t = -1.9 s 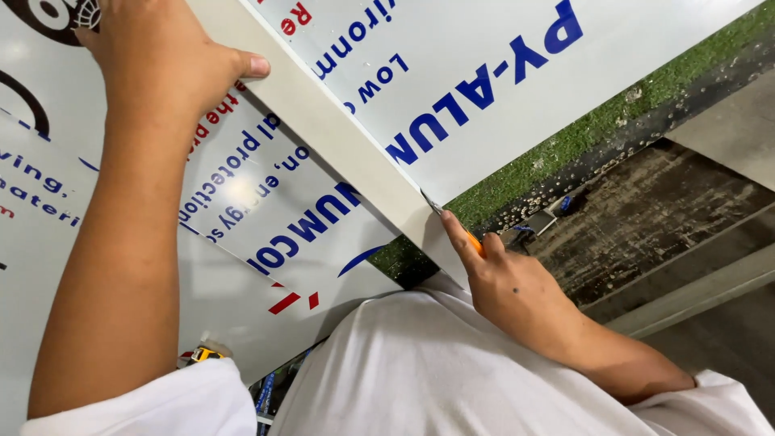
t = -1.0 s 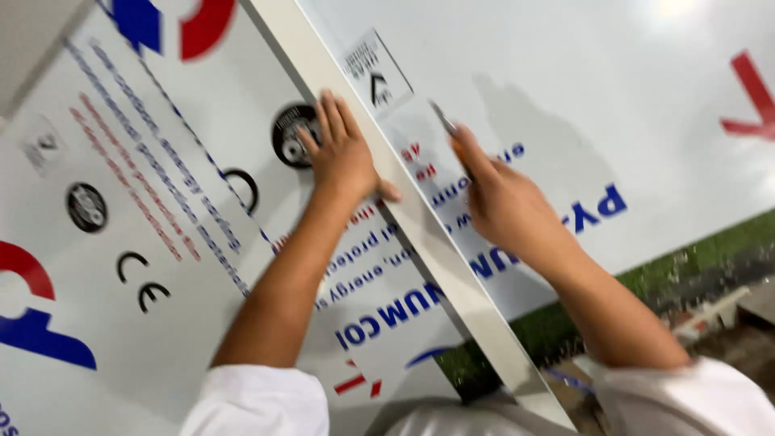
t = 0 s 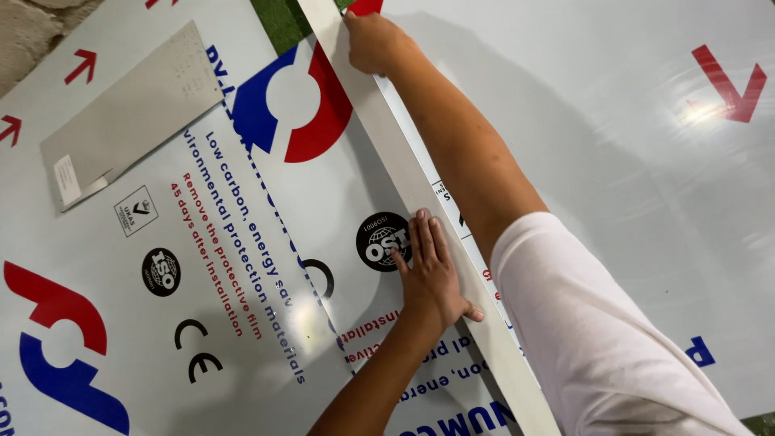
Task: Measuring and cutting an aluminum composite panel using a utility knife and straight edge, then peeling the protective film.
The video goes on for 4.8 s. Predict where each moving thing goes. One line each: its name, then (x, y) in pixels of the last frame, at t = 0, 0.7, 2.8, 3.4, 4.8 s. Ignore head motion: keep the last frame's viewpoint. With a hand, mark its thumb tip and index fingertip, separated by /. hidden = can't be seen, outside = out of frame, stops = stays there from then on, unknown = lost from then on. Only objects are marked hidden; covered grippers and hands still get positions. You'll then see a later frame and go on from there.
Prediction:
orange utility knife: hidden (402, 133) hidden outside hidden
long white aluminum straight edge: (418, 200) (450, 249) (521, 328) (548, 347) (442, 236)
left hand: (485, 319)/(429, 221) (478, 321)/(431, 224) (470, 318)/(423, 217) (461, 317)/(415, 224) (469, 321)/(425, 219)
right hand: (368, 51)/(350, 13) (422, 166)/(409, 130) (444, 219)/(439, 193) outside (383, 90)/(366, 58)

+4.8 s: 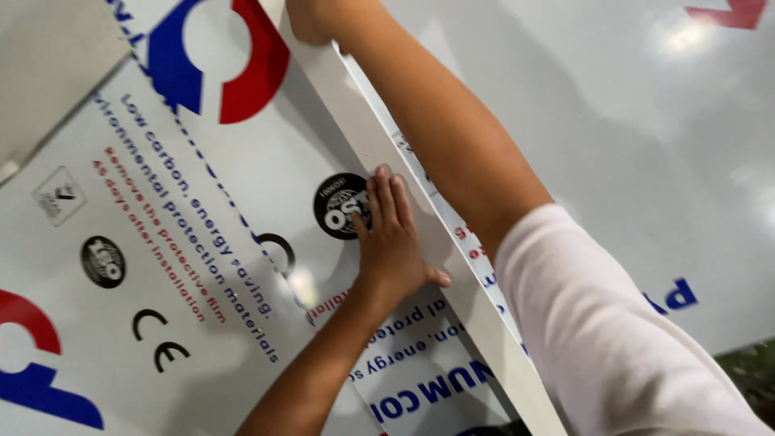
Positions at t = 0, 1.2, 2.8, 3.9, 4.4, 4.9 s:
orange utility knife: hidden outside (206, 370) stops
long white aluminum straight edge: (406, 200) (435, 275) (163, 421) outside stops
aluminum composite panel with red arrows: (569, 121) (569, 121) (569, 121) (489, 84) (504, 59) (493, 95)
narrow aluminum composite offcut: hidden hidden hidden (302, 302) (332, 291) (294, 294)
printed white protective film: (581, 145) (581, 145) (581, 145) (584, 84) (602, 67) (586, 109)
left hand: (450, 286)/(395, 180) (518, 333)/(428, 296) outside outside outside outside
right hand: (332, 26)/outside outside outside/(345, 424) (673, 405)/(628, 356) outside/(692, 413) outside

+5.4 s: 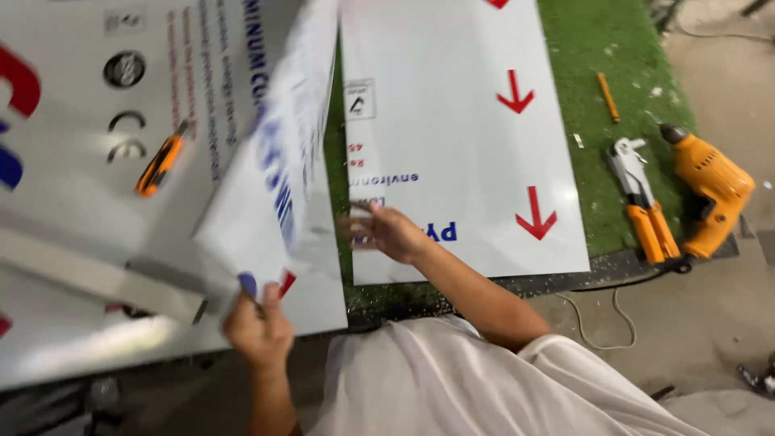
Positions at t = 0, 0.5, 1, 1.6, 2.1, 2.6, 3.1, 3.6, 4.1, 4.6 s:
orange utility knife: (161, 163) (161, 163) (161, 163) (161, 163) (161, 163) (161, 163) (176, 157) (427, 174) (641, 202) (641, 202)
narrow aluminum composite offcut: (279, 151) (130, 341) outside (270, 374) (312, 331) (320, 337) stops
right hand: (370, 206)/(349, 200) (254, 178)/(241, 102) (83, 298)/(70, 270) (247, 432)/(257, 399) outside (307, 419)/(316, 404) (155, 186)/(171, 149) (436, 196)/(424, 174) (579, 272)/(575, 277) (578, 284)/(577, 286)

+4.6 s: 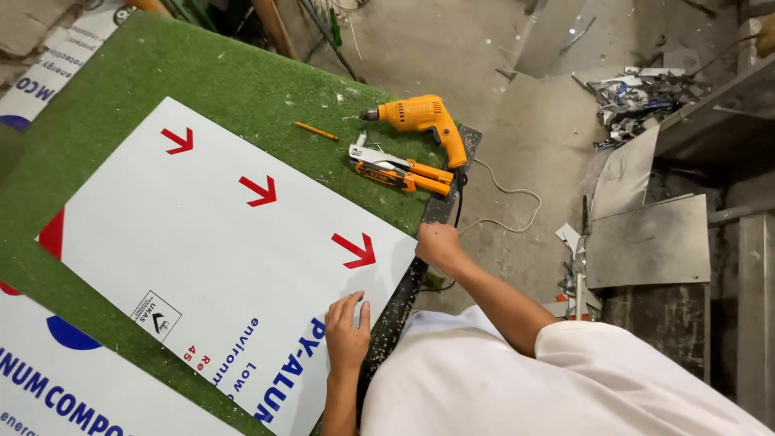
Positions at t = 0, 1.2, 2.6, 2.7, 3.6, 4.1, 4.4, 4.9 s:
orange utility knife: (384, 176) (384, 176) (384, 176) (385, 172) (463, 238) (453, 239) (450, 239) (447, 240)
aluminum composite panel with red arrows: (218, 254) (222, 256) (229, 256) (231, 253) (286, 262) stops
printed white protective film: (236, 266) (241, 272) (253, 273) (255, 270) (298, 267) (298, 267) (298, 267) (309, 273)
left hand: (366, 305)/(363, 294) (340, 338)/(331, 324) (434, 251)/(420, 239) (430, 248)/(421, 241) (419, 241)/(416, 242) (418, 246)/(415, 247) (418, 243)/(418, 245) (410, 242)/(410, 245)
right hand: (430, 244)/(429, 247) (423, 234)/(425, 232) (408, 191)/(410, 183) (398, 191)/(401, 172) (459, 247)/(456, 228) (458, 246)/(440, 228) (454, 247)/(434, 231) (450, 245)/(429, 232)

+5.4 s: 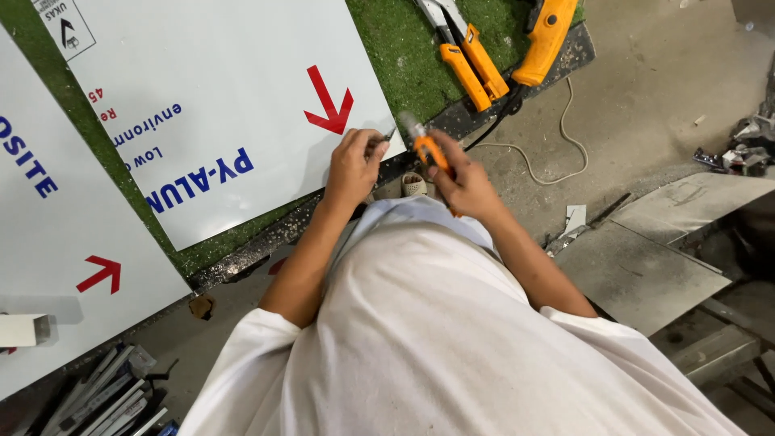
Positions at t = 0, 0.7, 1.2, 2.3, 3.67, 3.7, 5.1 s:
orange utility knife: (432, 157) (419, 115) stops
aluminum composite panel with red arrows: (218, 67) (218, 67) (218, 67) (186, 77) (182, 74) (182, 74) (171, 26)
printed white protective film: (230, 97) (230, 119) (228, 119) (208, 105) (201, 104) (203, 102) (189, 88)
left hand: (389, 147)/(378, 141) (387, 159)/(376, 157) (380, 165)/(363, 161) (325, 181)/(307, 178) (254, 185)/(243, 184) (250, 186)/(241, 183) (181, 248)/(202, 249)
right hand: (433, 172)/(431, 133) (391, 142)/(393, 142) (380, 145)/(385, 144) (341, 160)/(344, 151) (259, 202)/(256, 185) (256, 197)/(257, 185) (207, 223)/(226, 219)

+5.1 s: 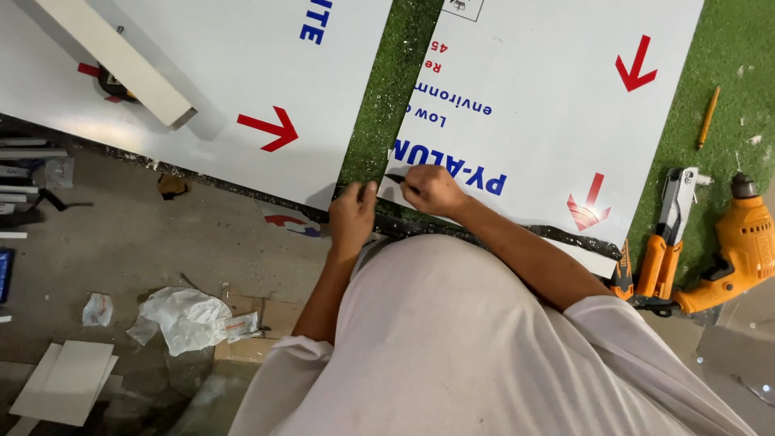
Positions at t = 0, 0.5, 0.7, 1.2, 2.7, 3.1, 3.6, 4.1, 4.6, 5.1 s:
printed white protective film: (539, 121) (524, 113) (520, 117) (519, 114) (537, 129) (529, 110) (530, 100) (537, 127) (550, 122) (551, 105)
left hand: (371, 184)/(371, 195) (384, 183)/(381, 184) (390, 177)/(387, 186) (412, 169)/(392, 189) (410, 163)/(404, 171) (408, 151)/(395, 152) (405, 150)/(391, 149) (422, 150)/(406, 145) (422, 146)/(422, 138) (444, 123)/(434, 128)
right hand: (397, 183)/(414, 195) (592, 221)/(598, 242) (605, 237)/(600, 271) (619, 242)/(610, 265) (622, 232)/(613, 248) (625, 224)/(626, 233) (626, 207)/(629, 213) (633, 197)/(643, 198) (637, 197)/(647, 193) (646, 184)/(651, 173)

